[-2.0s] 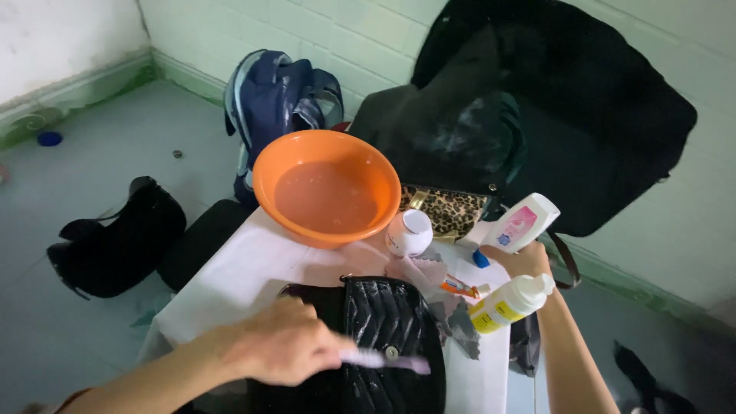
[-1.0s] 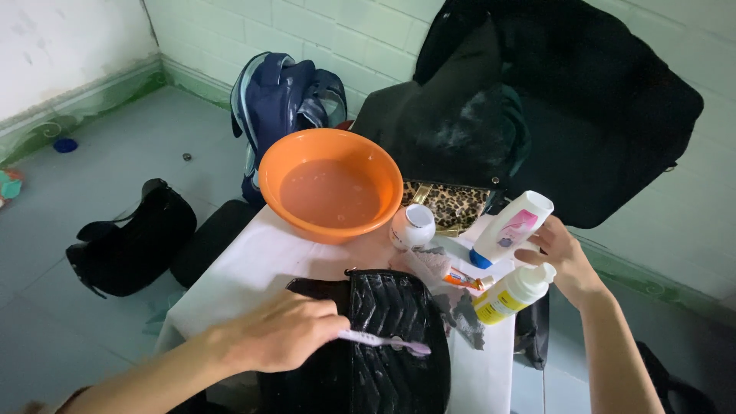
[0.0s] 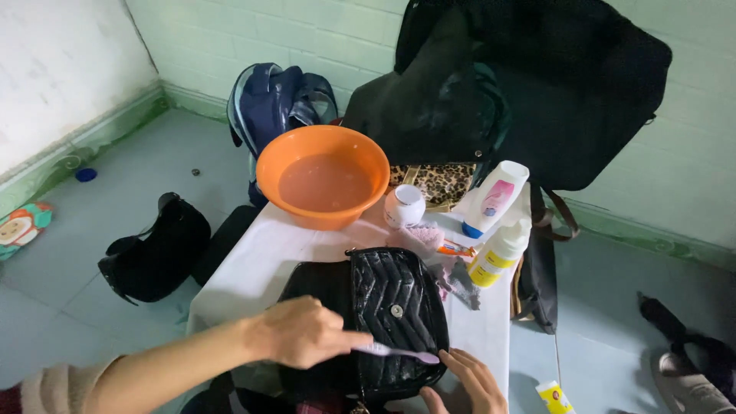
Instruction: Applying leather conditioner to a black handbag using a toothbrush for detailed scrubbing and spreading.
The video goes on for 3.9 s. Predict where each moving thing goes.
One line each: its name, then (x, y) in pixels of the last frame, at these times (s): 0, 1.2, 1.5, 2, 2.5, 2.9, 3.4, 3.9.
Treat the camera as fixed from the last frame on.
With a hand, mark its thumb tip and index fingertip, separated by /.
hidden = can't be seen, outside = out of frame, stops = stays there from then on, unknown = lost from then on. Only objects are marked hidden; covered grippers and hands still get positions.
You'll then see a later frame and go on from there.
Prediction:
pink and white toothbrush: (385, 351) (345, 292) (346, 322) (355, 328) (349, 329) (336, 366) (327, 371) (314, 360)
left hand: (350, 337)/(369, 335) (312, 306)/(342, 297) (316, 348)/(343, 338) (320, 353)/(347, 326) (319, 358)/(356, 338) (288, 367)/(321, 356) (284, 373)/(308, 358) (275, 379)/(298, 356)
right hand: (422, 394)/(441, 359) (409, 386)/(436, 351) (412, 390)/(438, 352) (416, 393)/(443, 353) (418, 391)/(445, 350) stops

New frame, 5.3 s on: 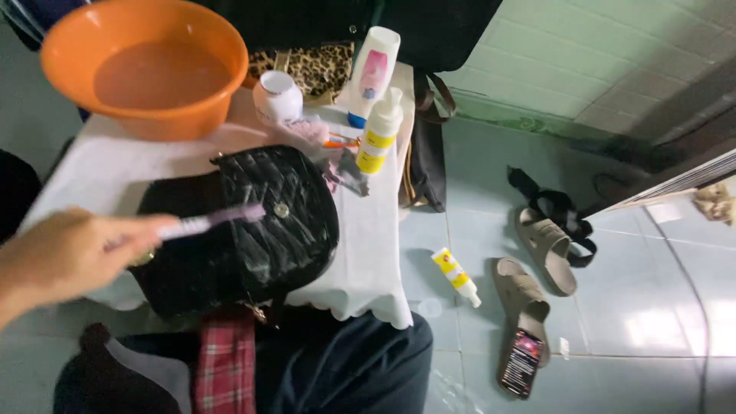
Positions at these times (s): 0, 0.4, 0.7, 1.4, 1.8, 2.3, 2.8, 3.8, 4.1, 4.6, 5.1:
pink and white toothbrush: (193, 225) (192, 210) (193, 225) (198, 183) (217, 201) (220, 214) (208, 270) (256, 197) (248, 263) (246, 265) (260, 245)
black quilted handbag with gold clasp: (239, 230) (239, 230) (239, 230) (239, 230) (239, 230) (195, 233) (217, 224) (213, 222) (210, 216) (207, 218) (197, 227)
left hand: (144, 241)/(163, 225) (145, 223)/(166, 212) (148, 239)/(174, 221) (150, 218)/(174, 204) (176, 215)/(203, 200) (177, 228)/(209, 212) (171, 306)/(188, 275) (242, 242)/(241, 203) (231, 318)/(227, 271) (222, 330)/(224, 280) (252, 307)/(243, 256)

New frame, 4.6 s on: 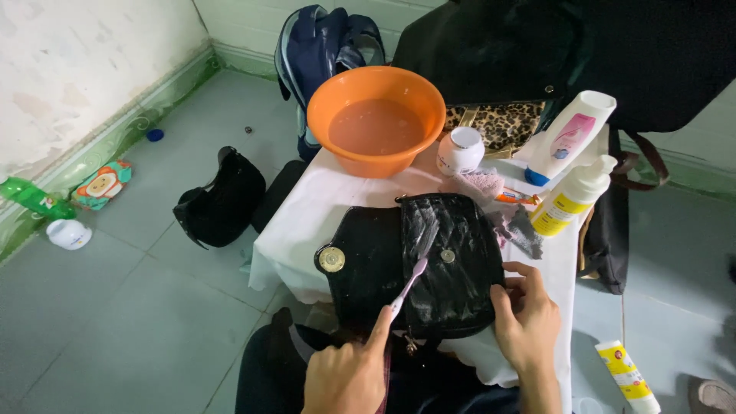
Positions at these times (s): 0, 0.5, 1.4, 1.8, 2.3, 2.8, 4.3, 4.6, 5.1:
pink and white toothbrush: (400, 299) (415, 284) (416, 253) (400, 291) (397, 268) (400, 267) (390, 286) (395, 273) (399, 267)
black quilted handbag with gold clasp: (414, 266) (411, 269) (410, 270) (407, 273) (408, 276) stops
left hand: (373, 352)/(380, 307) (399, 339)/(399, 290) (396, 304)/(401, 260) (376, 343)/(381, 301) (370, 320)/(381, 276) (385, 316)/(385, 278) (366, 334)/(374, 298) (369, 318)/(380, 283) (376, 305)/(385, 278)

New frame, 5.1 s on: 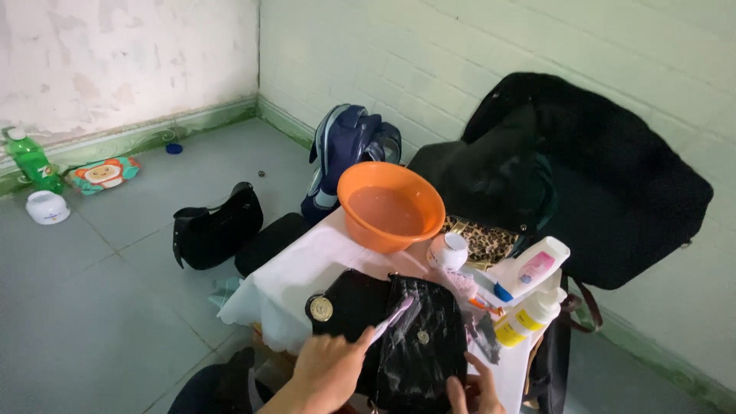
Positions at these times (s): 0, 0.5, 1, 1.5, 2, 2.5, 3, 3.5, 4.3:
pink and white toothbrush: (384, 325) (392, 323) (399, 322) (384, 328) (379, 332) (380, 329) (361, 322) (372, 332) (352, 363)
black quilted handbag with gold clasp: (390, 340) (381, 327) (380, 322) (381, 321) (378, 322) (378, 321) (392, 327) (393, 322) (393, 318)
left hand: (357, 354)/(368, 333) (366, 358)/(369, 345) (379, 347)/(382, 338) (352, 357)/(366, 330) (341, 366)/(361, 336) (345, 355)/(364, 332) (313, 355)/(339, 325) (347, 364)/(348, 341) (322, 406)/(329, 380)
right hand: (455, 382)/(469, 359) (403, 387)/(396, 378) (366, 412)/(388, 392) (378, 403)/(390, 396) (382, 403)/(390, 395) (382, 402)/(391, 395) (435, 396)/(440, 381) (452, 379)/(451, 367) (429, 391)/(444, 369)

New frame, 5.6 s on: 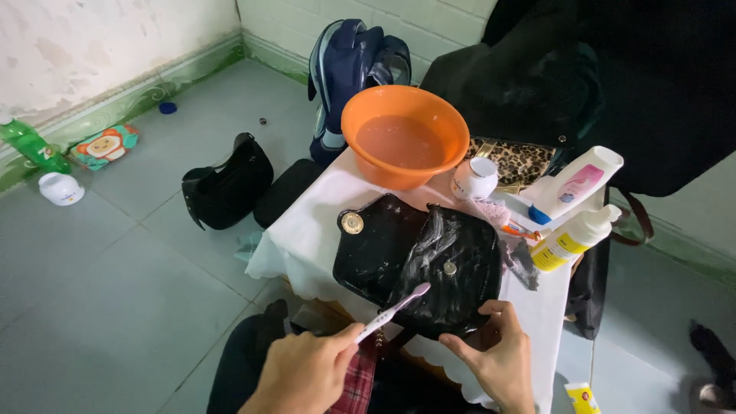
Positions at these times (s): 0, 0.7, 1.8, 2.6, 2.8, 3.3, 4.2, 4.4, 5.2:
pink and white toothbrush: (384, 317) (357, 331) (372, 279) (371, 302) (390, 273) (398, 269) (398, 261) (410, 237) (403, 268)
left hand: (348, 350)/(358, 333) (315, 367)/(324, 348) (342, 300)/(341, 300) (341, 336)/(341, 333) (369, 297)/(364, 300) (373, 294)/(368, 295) (371, 280)/(367, 287) (384, 257)/(378, 261) (375, 298)/(377, 291)
right hand: (441, 339)/(479, 315) (444, 342)/(480, 318) (444, 334)/(479, 313) (446, 338)/(477, 314) (447, 335)/(480, 313) (451, 333)/(481, 312) (449, 335)/(478, 314) (450, 335)/(481, 315) (456, 334)/(482, 316)

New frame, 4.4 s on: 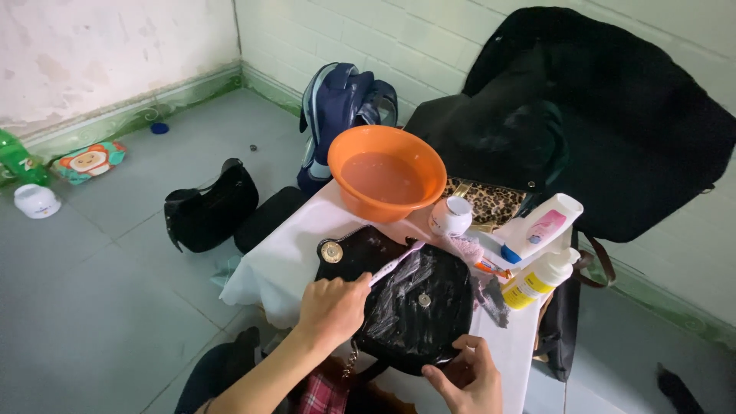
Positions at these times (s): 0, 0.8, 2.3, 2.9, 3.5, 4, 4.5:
pink and white toothbrush: (388, 268) (380, 298) (364, 314) (372, 309) (384, 299) (382, 300) (367, 357)
left hand: (362, 287)/(356, 290) (351, 327)/(353, 321) (329, 336)/(331, 337) (340, 328)/(340, 329) (354, 312)/(350, 315) (350, 313)/(345, 316) (341, 398)/(325, 396)
right hand: (424, 367)/(455, 348) (429, 367)/(455, 349) (437, 361)/(455, 353) stops

